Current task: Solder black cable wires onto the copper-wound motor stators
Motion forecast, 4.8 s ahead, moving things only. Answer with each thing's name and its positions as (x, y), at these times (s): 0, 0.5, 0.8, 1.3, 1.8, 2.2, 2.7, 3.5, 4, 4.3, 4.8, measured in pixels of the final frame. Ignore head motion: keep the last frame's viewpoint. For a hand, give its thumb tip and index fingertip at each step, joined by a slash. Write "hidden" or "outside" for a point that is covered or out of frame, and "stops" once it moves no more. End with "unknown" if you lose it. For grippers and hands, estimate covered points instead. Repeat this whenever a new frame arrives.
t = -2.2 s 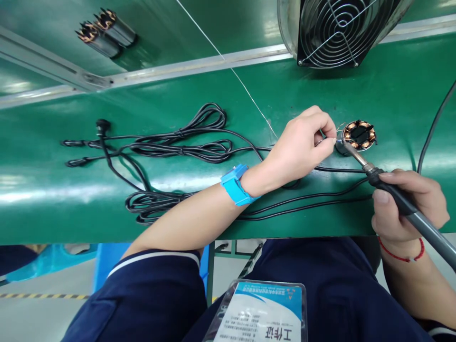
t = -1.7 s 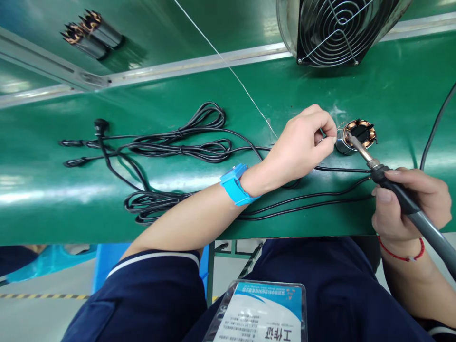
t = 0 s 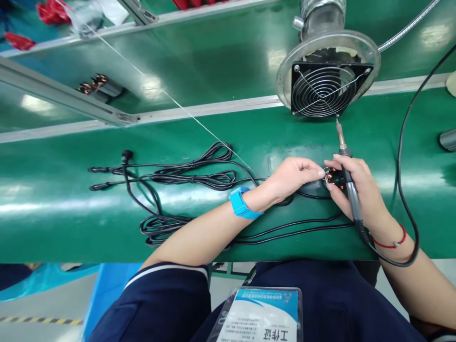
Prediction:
soldering iron: (350, 182) (351, 180) (350, 175) (348, 167) (349, 169) (355, 179) (347, 179) (351, 175) (349, 171) (368, 172) (425, 160)
copper-wound motor stator: (335, 178) (333, 176) (332, 177) (329, 177) (331, 178) (334, 178) (329, 176) (333, 176) (327, 173) (285, 122) (285, 122)
coiled black cable: (194, 165) (193, 163) (189, 162) (189, 158) (192, 160) (189, 166) (185, 164) (183, 162) (179, 161) (186, 163) (186, 163)
thin silver solder wire: (221, 142) (219, 140) (225, 128) (225, 132) (227, 133) (223, 132) (217, 132) (208, 122) (205, 114) (193, 97) (200, 111)
left hand: (328, 173)/(322, 176) (323, 167)/(320, 171) (321, 167)/(316, 174) (321, 171)/(313, 172) (318, 167)/(315, 174) (324, 177)/(311, 181) (312, 174)/(310, 176) (315, 175)/(313, 178) (325, 165)/(316, 171) (267, 131)/(265, 114) (254, 133)/(256, 141)
right hand: (329, 185)/(332, 155) (331, 184)/(332, 157) (337, 169)/(333, 148) (327, 171)/(334, 147) (331, 169)/(333, 146) (335, 177)/(340, 151) (326, 173)/(330, 151) (328, 178)/(333, 155) (330, 167)/(334, 147) (348, 167)/(354, 148) outside

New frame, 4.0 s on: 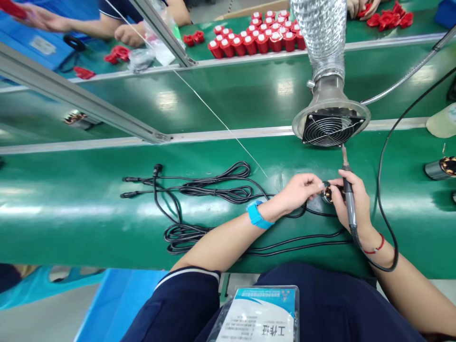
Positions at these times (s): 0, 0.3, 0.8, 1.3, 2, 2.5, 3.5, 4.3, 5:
soldering iron: (348, 193) (364, 195) (411, 186) (450, 178) (403, 197) (450, 208) (347, 194) (350, 193) (406, 197)
copper-wound motor stator: (331, 193) (296, 150) stops
copper-wound motor stator: (440, 169) (440, 169) (440, 169) (441, 169) (344, 186) (344, 186) (335, 195) (337, 193) (342, 188)
thin silver solder wire: (244, 147) (227, 129) (230, 140) (255, 142) (241, 155) (248, 153) (256, 154) (255, 151) (260, 167)
left hand: (328, 187)/(321, 191) (280, 156)/(279, 142) (270, 157)/(270, 163) (325, 207)/(319, 212) (321, 180)/(317, 188) (329, 197)/(324, 197) (326, 176)/(319, 188) (338, 202)/(331, 207) (331, 208)/(326, 206)
right hand: (333, 189)/(336, 173) (348, 189)/(352, 174) outside (434, 173)/(445, 166) (376, 200)/(384, 184) (420, 213)/(437, 188) (330, 204)/(333, 184) (331, 200)/(337, 181) (380, 191)/(388, 174)

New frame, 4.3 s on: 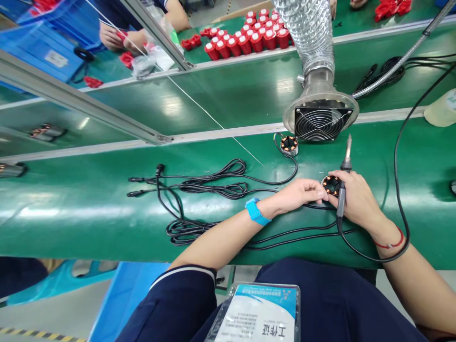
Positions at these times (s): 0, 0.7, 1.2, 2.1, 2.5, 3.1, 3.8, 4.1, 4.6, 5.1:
soldering iron: (343, 185) (395, 186) (396, 190) (360, 196) (367, 185) (372, 203) (361, 212) (361, 210) (358, 205) (351, 192)
thin silver solder wire: (241, 145) (245, 160) (256, 150) (233, 162) (233, 157) (240, 159) (247, 163) (247, 163) (249, 163) (244, 160)
left hand: (329, 194)/(324, 200) (320, 200)/(317, 198) (322, 200)/(320, 203) (330, 197)/(325, 203) (312, 189)/(311, 191) (310, 183)/(310, 185) stops
right hand: (325, 193)/(330, 174) (369, 181)/(377, 164) (361, 191)/(379, 170) (333, 198)/(345, 179) (340, 188)/(354, 166) (356, 200)/(360, 186) (346, 207)/(344, 199) (347, 206)/(344, 198) (341, 203)/(347, 187) (331, 186)/(333, 163)

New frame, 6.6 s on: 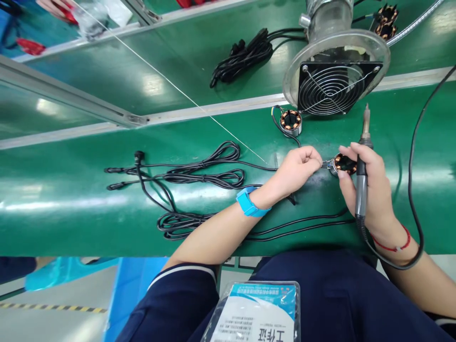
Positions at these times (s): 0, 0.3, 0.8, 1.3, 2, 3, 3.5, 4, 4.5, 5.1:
soldering iron: (362, 171) (359, 177) (357, 177) (360, 176) (384, 186) (380, 212) (372, 198) (360, 179) (355, 179) (363, 180)
thin silver solder wire: (239, 141) (239, 140) (237, 143) (248, 135) (248, 138) (250, 145) (249, 144) (247, 142) (248, 143) (255, 132)
left hand: (320, 164)/(319, 167) (320, 165)/(319, 168) (320, 160)/(318, 163) (322, 169)/(325, 176) (322, 170)/(322, 174) (322, 168)/(320, 172) (321, 168)/(321, 172) (321, 169)/(322, 170) (327, 166)/(326, 171) (326, 171)/(330, 174)
right hand: (339, 173)/(348, 144) (337, 173)/(345, 147) (333, 174)/(345, 149) (336, 175)/(349, 145) (359, 180)/(373, 151) (356, 202)/(355, 196) (351, 192)/(355, 176) (340, 175)/(343, 150) (336, 175)/(339, 154) (342, 174)/(348, 149)

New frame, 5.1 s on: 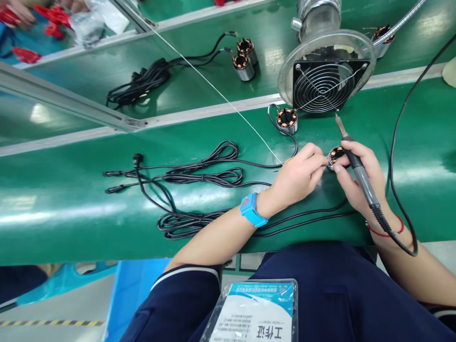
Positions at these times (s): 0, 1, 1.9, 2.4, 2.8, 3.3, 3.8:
soldering iron: (358, 171) (368, 179) (371, 205) (365, 191) (356, 180) (350, 167) (345, 166)
copper-wound motor stator: (337, 158) (337, 159) (336, 160) (336, 160) (333, 160) (332, 165) (333, 169)
thin silver solder wire: (253, 129) (251, 134) (253, 141) (253, 140) (251, 139) (235, 140) (238, 141)
left hand: (322, 165)/(326, 168) (313, 164)/(319, 168) (312, 163)/(318, 168) (314, 163)/(318, 167) (313, 163)/(318, 166) (313, 161)/(310, 163) (314, 161)/(308, 166)
right hand: (338, 167)/(342, 142) (347, 174)/(348, 149) (350, 199)/(350, 192) (346, 189)/(358, 164) (338, 178)/(336, 154) (332, 169)/(328, 144) (327, 174)/(327, 149)

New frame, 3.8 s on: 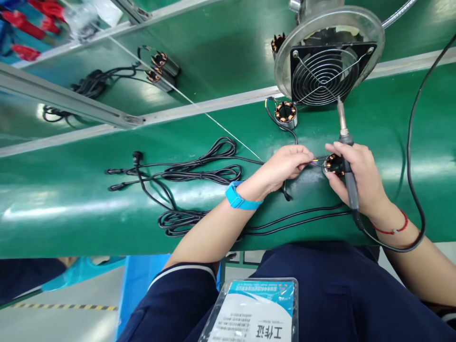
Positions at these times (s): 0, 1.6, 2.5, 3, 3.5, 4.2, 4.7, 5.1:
soldering iron: (348, 163) (367, 157) hidden hidden hidden (360, 172) (392, 181) outside
copper-wound motor stator: (286, 115) (228, 36) (201, 29) stops
copper-wound motor stator: (334, 166) (249, 57) (215, 45) stops
coiled black cable: (201, 161) (201, 161) (206, 150) hidden (101, 9) stops
coiled black cable: (202, 176) (187, 167) (222, 172) outside (103, 21) stops
bundle of black cables: (182, 222) (182, 222) (182, 222) (182, 222) (182, 222) (182, 222) (212, 221) (202, 200)
thin silver solder wire: (234, 137) (182, 56) (182, 56) (156, 73) (122, 94) (222, 131) (40, 161) (40, 161)
left hand: (314, 158)/(308, 163) (267, 75)/(262, 72) (202, 184)/(200, 164) outside (228, 138)/(232, 147) (310, 178)/(300, 188) (198, 230)/(211, 212) (202, 206)/(212, 194)
right hand: (328, 172)/(328, 144) (350, 162)/(352, 144) unknown

